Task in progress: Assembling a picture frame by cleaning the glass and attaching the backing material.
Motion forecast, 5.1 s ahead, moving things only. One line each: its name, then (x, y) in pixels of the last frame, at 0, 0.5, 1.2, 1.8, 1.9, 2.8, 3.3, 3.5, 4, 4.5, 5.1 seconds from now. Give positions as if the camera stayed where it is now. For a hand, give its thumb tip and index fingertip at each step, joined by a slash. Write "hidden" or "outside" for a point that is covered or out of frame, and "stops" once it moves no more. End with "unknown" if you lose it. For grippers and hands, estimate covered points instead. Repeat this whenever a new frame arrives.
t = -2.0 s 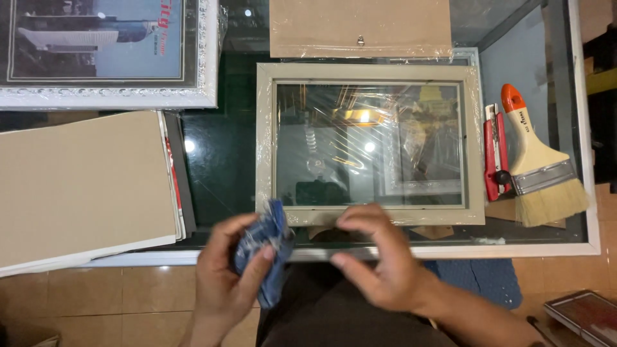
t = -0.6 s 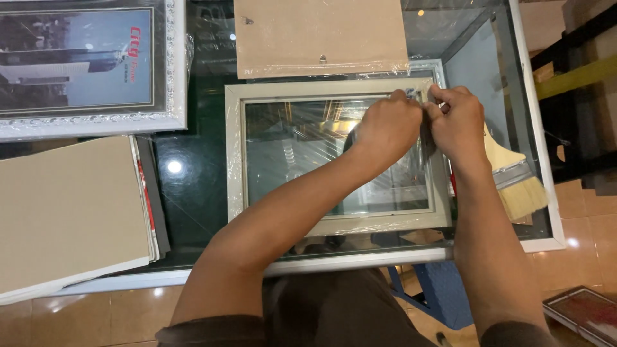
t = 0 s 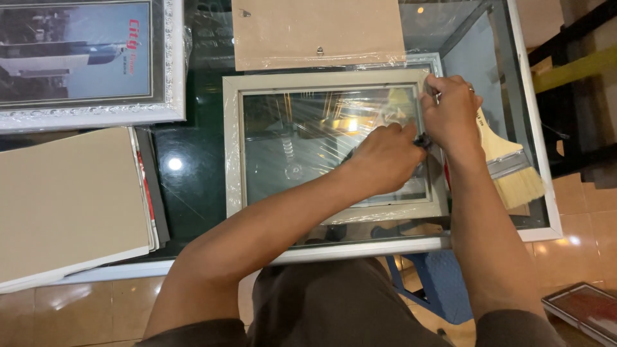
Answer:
blue denim cleaning cloth: (421, 142) (403, 196) (295, 163) (410, 130) (406, 116) (390, 105) (248, 107) (250, 133) (333, 174) (295, 155) (415, 177)
left hand: (403, 162)/(406, 160) (380, 201)/(408, 202) (305, 171)/(284, 151) (200, 147)/(136, 118) (230, 173)/(190, 135) (242, 185)/(221, 153) (284, 235)/(223, 159) (284, 233)/(222, 159) (283, 233)/(224, 159) (282, 231)/(227, 161) (277, 236)/(230, 163)
right hand: (423, 96)/(427, 80) (423, 98)/(426, 82) (351, 171)/(356, 122) (420, 144)/(420, 107) (423, 135)/(413, 103) (388, 125)/(386, 104) (261, 117)/(248, 90) (265, 144)/(247, 122) (342, 194)/(327, 168) (309, 175)/(305, 143) (416, 189)/(415, 163)

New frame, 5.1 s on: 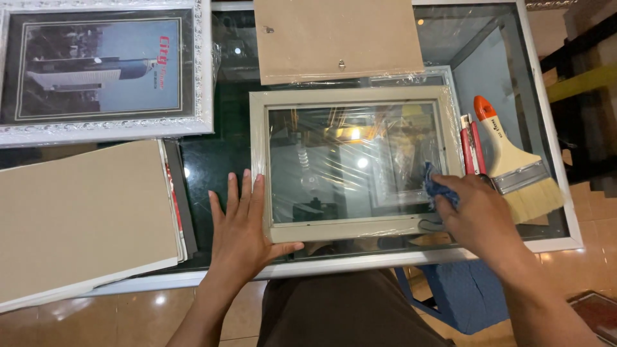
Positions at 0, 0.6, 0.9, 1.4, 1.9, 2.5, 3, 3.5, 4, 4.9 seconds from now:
blue denim cleaning cloth: (438, 189) (295, 159) (427, 144) (291, 123) (424, 118) (302, 159) (367, 134) (279, 164) (440, 158) (351, 137)
right hand: (439, 201)/(437, 176) (294, 185)/(289, 159) (428, 160)/(434, 138) (301, 144)/(291, 122) (429, 130)/(424, 118) (305, 186)/(313, 157) (369, 150)/(369, 128) (292, 180)/(277, 164) (427, 173)/(426, 153) (347, 168)/(349, 154)

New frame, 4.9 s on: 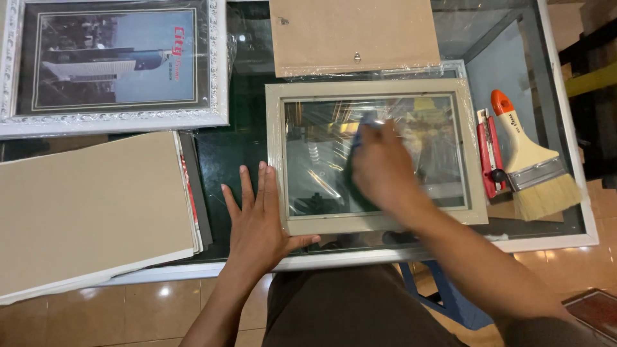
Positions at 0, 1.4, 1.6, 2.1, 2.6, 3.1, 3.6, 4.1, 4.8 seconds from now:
blue denim cleaning cloth: (364, 132) (303, 206) (334, 196) (325, 207) (291, 110) (323, 115) (390, 109) (446, 103) (433, 195)
left hand: (319, 243)/(267, 171) (316, 245)/(264, 170) (331, 251)/(259, 172) (324, 192)/(326, 188) (297, 125)/(287, 123) (339, 138)/(314, 122) (394, 140)/(384, 119) (434, 128)/(434, 117) (414, 205)/(440, 211)
right hand: (359, 163)/(362, 149) (318, 224)/(298, 204) (330, 202)/(330, 177) (349, 207)/(344, 181) (447, 104)/(461, 87) stops

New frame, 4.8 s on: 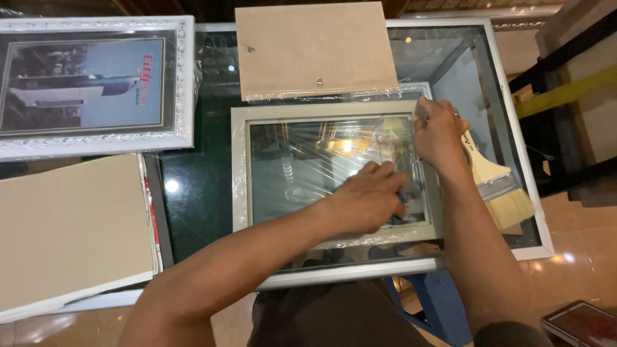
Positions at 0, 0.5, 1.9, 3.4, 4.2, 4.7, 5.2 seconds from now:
blue denim cleaning cloth: (398, 204) (277, 178) (393, 136) (288, 207) (259, 133) (339, 214) (265, 198)
left hand: (380, 214)/(405, 220) (279, 195)/(284, 161) (295, 263)/(235, 191) (290, 261)/(235, 185) stops
right hand: (417, 120)/(422, 102) (410, 124)/(419, 94) (389, 156)/(398, 131) (297, 226)/(290, 194) (266, 145)/(259, 123) (345, 232)/(340, 201) (270, 214)/(268, 188)

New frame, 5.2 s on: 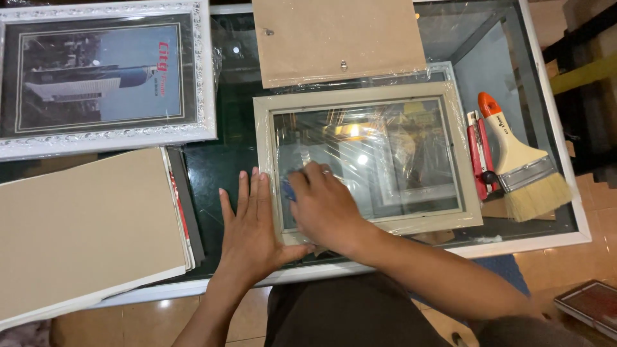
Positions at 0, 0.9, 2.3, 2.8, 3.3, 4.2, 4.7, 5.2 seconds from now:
blue denim cleaning cloth: (289, 189) (364, 121) (271, 132) (432, 112) (434, 173) (434, 168) (321, 169) (282, 159)
left hand: (313, 251)/(259, 177) (313, 250)/(258, 177) (270, 174)/(261, 142) (271, 176)/(261, 142) (271, 173)/(257, 140) stops
right hand: (295, 206)/(293, 178) (365, 134)/(372, 112) (283, 144)/(272, 123) (430, 125)/(433, 106) (433, 190)/(434, 165) (420, 183)/(417, 159) (317, 182)/(313, 160) (292, 175)/(284, 147)

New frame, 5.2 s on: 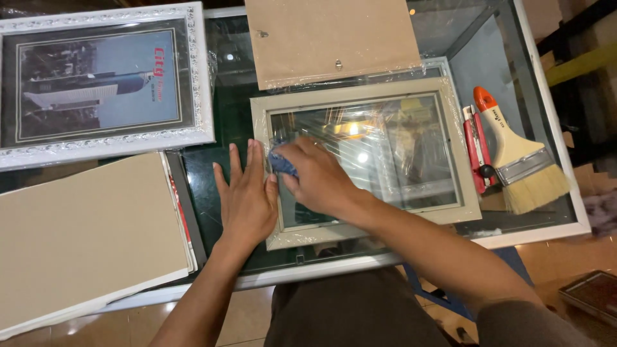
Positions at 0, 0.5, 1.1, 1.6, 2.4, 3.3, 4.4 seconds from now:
blue denim cleaning cloth: (281, 162) (327, 137) (307, 203) (283, 183) (333, 213) (330, 116) (445, 154)
left hand: (272, 177)/(254, 142) (271, 176)/(256, 143) (268, 175)/(254, 142) (265, 173)/(253, 140) (333, 234)/(316, 200) (332, 124)/(320, 118) (438, 165)/(437, 151)
right hand: (293, 177)/(283, 150) (331, 151)/(328, 125) (322, 225)/(302, 202) (304, 210)/(278, 187) (346, 226)/(344, 198) (446, 101)/(447, 98) (432, 102)/(439, 97)

